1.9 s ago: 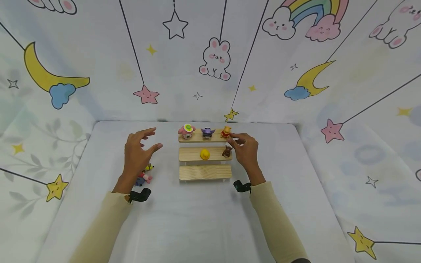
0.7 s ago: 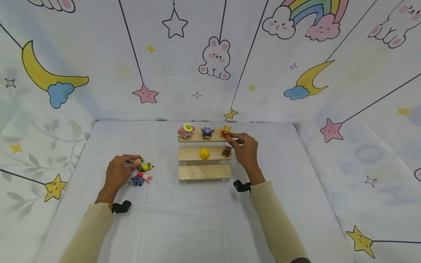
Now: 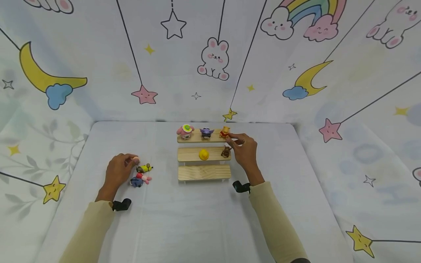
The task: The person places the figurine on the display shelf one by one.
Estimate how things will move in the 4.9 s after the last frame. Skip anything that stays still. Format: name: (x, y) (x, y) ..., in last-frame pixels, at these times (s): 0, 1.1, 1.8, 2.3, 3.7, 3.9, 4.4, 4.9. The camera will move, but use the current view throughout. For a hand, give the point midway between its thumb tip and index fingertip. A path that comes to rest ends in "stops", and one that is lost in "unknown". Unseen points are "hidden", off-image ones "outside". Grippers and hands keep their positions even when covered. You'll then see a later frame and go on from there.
small beige figurine: (135, 160) (141, 153) (160, 148) (175, 150) (186, 154) stops
left hand: (137, 159) (144, 151) (163, 145) (178, 147) (181, 152) (171, 154) (147, 162) (146, 167)

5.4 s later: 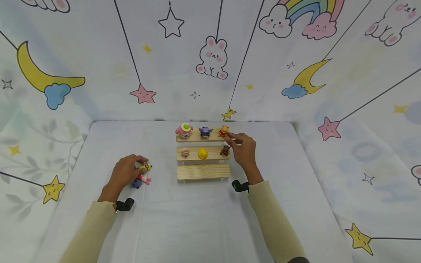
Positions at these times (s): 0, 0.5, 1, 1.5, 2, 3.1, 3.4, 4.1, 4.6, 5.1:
yellow-green figurine with black ears: (145, 167) (144, 162) (151, 157) (164, 159) (178, 163) (184, 169) stops
left hand: (147, 167) (146, 163) (156, 156) (169, 160) (183, 163) (188, 169) (188, 169) (188, 169) (186, 170) (164, 172)

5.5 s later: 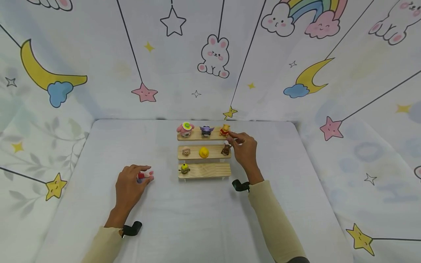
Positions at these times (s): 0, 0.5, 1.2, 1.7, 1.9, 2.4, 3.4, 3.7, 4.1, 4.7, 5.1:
pink and red piglet figurine: (146, 175) (148, 174) (146, 169) (152, 164) (157, 162) (169, 161) (200, 165) (205, 167) stops
left hand: (151, 174) (150, 173) (149, 169) (156, 164) (160, 163) (172, 160) (206, 164) (210, 166) (211, 168) (208, 168) (207, 167)

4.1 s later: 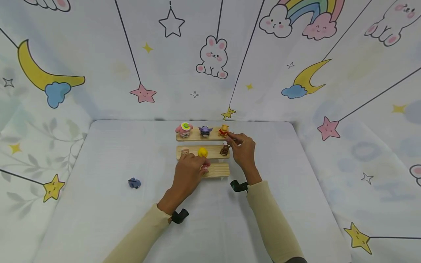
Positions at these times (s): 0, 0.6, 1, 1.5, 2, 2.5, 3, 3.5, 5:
blue donkey figurine: (134, 183) (134, 183) (134, 183) (134, 183) (134, 183) (134, 183) (135, 183) (135, 173) (185, 167)
left hand: (209, 168) (207, 168) (206, 167) (200, 167) (169, 166) (139, 179) (136, 183) (139, 173) (190, 167)

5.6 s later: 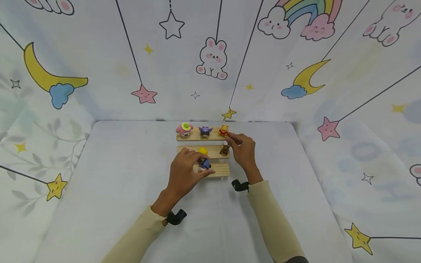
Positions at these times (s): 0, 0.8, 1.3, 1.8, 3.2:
blue donkey figurine: (205, 164) (218, 166) (223, 168) stops
left hand: (211, 166) (225, 167) (227, 168) (227, 170) (223, 167)

